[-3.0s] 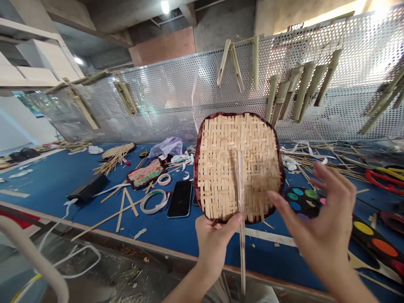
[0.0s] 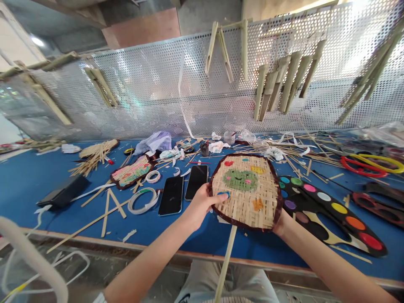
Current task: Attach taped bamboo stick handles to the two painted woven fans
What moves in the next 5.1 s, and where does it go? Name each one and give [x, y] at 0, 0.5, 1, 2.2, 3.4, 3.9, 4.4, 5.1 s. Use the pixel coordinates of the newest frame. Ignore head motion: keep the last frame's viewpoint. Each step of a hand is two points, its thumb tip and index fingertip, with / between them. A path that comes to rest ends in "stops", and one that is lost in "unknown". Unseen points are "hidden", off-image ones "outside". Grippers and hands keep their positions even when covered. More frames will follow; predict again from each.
woven fan with painted green frog: [245, 192] [247, 187] [245, 181] [242, 170] [247, 183] stops
flat bamboo handle stick: [230, 242] [245, 249] [246, 242] [253, 233] [253, 225] [247, 226] stops
small roll of double-sided tape: [153, 177] [153, 177] [153, 177] [153, 177] [152, 176] [142, 155] [124, 115] [221, 177]
left hand: [229, 194]/[224, 185] [235, 202]/[227, 185] [240, 208]/[232, 195] [250, 206]/[237, 186] [161, 163]/[158, 160] unknown
right hand: [256, 184]/[241, 194] [246, 188]/[235, 188] [255, 185]/[244, 183] [248, 230]/[241, 212] [248, 214]/[248, 213] [256, 216]/[260, 216] [261, 204]/[263, 200] [231, 189]/[225, 180]

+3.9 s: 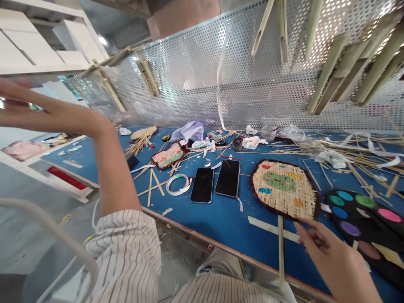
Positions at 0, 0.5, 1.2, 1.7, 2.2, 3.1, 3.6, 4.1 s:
small roll of double-sided tape: [183, 145] [175, 107] [261, 178] [264, 178] [267, 183] [265, 181] [275, 188] [214, 162]
short strip of white tape: hidden hidden hidden hidden hidden hidden [314, 203] [314, 231]
right hand: [297, 228]/[300, 228] [308, 217]/[309, 212] [269, 192]/[264, 182] [275, 191]/[270, 191] [285, 191]/[282, 191] [275, 191]/[271, 191] [304, 194]/[305, 202] [281, 248]/[313, 224]

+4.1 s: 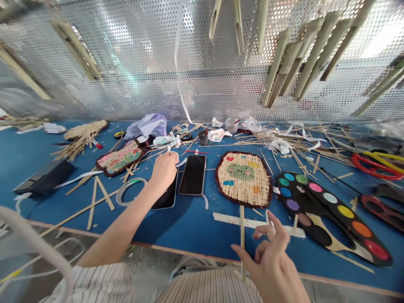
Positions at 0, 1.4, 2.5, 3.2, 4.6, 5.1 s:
woven fan with painted green frog: [244, 179] [229, 150] [231, 144] [237, 147] [214, 166] [214, 167]
flat bamboo handle stick: [242, 224] [221, 223] [230, 195] [238, 201] hidden hidden
short strip of white tape: [268, 219] [252, 232] [251, 226] [256, 224] hidden hidden
left hand: [173, 162]/[179, 164] [226, 192]/[227, 201] [230, 185]/[232, 192] [233, 198]/[237, 204] [208, 187]/[211, 184] [227, 231]/[228, 219]
right hand: [242, 243]/[267, 213] [225, 241]/[251, 223] [232, 248]/[245, 225] [234, 240]/[249, 225] unknown

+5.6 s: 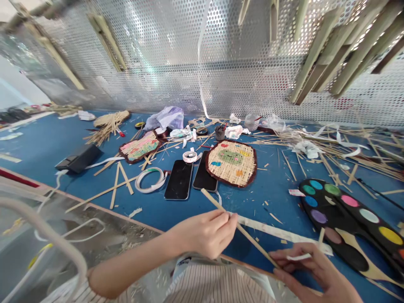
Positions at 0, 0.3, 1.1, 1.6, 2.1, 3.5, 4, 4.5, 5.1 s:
flat bamboo handle stick: [240, 229] [233, 219] [228, 219] [226, 220] [246, 243] stops
short strip of white tape: hidden [271, 237] [262, 235] [264, 232] [272, 219] [261, 212] [264, 211] [269, 210] [266, 207]
left hand: [229, 236]/[234, 225] [223, 209]/[227, 209] [223, 201]/[223, 192] [239, 253]/[244, 248] [230, 206]/[236, 198] [256, 222]/[264, 217] [255, 217]/[268, 219] [265, 217]/[270, 218] [266, 218]/[272, 221]

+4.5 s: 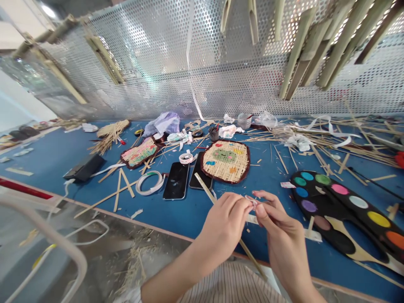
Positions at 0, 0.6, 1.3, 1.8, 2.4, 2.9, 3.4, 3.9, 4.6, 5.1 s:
flat bamboo handle stick: [237, 237] [237, 237] [237, 237] [237, 237] [237, 237] [237, 237] [237, 237] [222, 220] [213, 228] [213, 228]
short strip of white tape: [254, 202] [251, 199] [250, 197] [251, 198] [250, 195] [250, 197] [272, 192] [248, 193] [213, 198] [207, 205]
small pinkish-white tape scrap: hidden hidden hidden hidden hidden [244, 199] [204, 189] [175, 182] stops
left hand: [249, 208]/[255, 209] [251, 209]/[256, 211] [249, 204]/[255, 207] [250, 202]/[252, 205] [248, 200]/[253, 204] [242, 199]/[246, 205] [180, 172]/[181, 177] [245, 269]/[240, 234] [196, 226]/[202, 214] [207, 207]/[208, 207]
right hand: [255, 208]/[251, 205] [254, 207]/[251, 202] [252, 206]/[248, 200] [253, 207]/[249, 195] [253, 206]/[247, 190] [257, 200]/[247, 196] [279, 200]/[272, 191] [246, 198]/[245, 196] [218, 190]/[211, 201] [224, 202]/[205, 208]

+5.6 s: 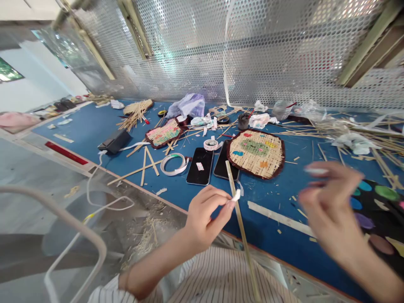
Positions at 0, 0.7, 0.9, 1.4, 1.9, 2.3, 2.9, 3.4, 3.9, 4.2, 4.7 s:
flat bamboo handle stick: [241, 221] [241, 221] [241, 221] [241, 221] [239, 220] [239, 218] [238, 216] [236, 214] [236, 213] [237, 216] [236, 217]
short strip of white tape: [237, 195] [238, 206] [236, 198] [245, 166] [230, 180] [228, 180] stops
left hand: [233, 204]/[236, 210] [242, 207]/[245, 211] [234, 212]/[245, 197] [227, 210]/[221, 184] [249, 218]/[237, 192] [249, 218]/[237, 192] [248, 217]/[237, 191] [247, 217]/[235, 191] [246, 216]/[235, 190] [247, 217]/[235, 190] [244, 220]/[235, 190]
right hand: [292, 198]/[291, 169] [243, 196]/[256, 178] [245, 187]/[260, 169] [248, 159]/[261, 145] [232, 177]/[224, 161] [231, 174]/[222, 149] [229, 170]/[227, 136] [227, 167]/[223, 152] [229, 169]/[222, 158] [228, 168]/[222, 148] [222, 158]/[222, 152]

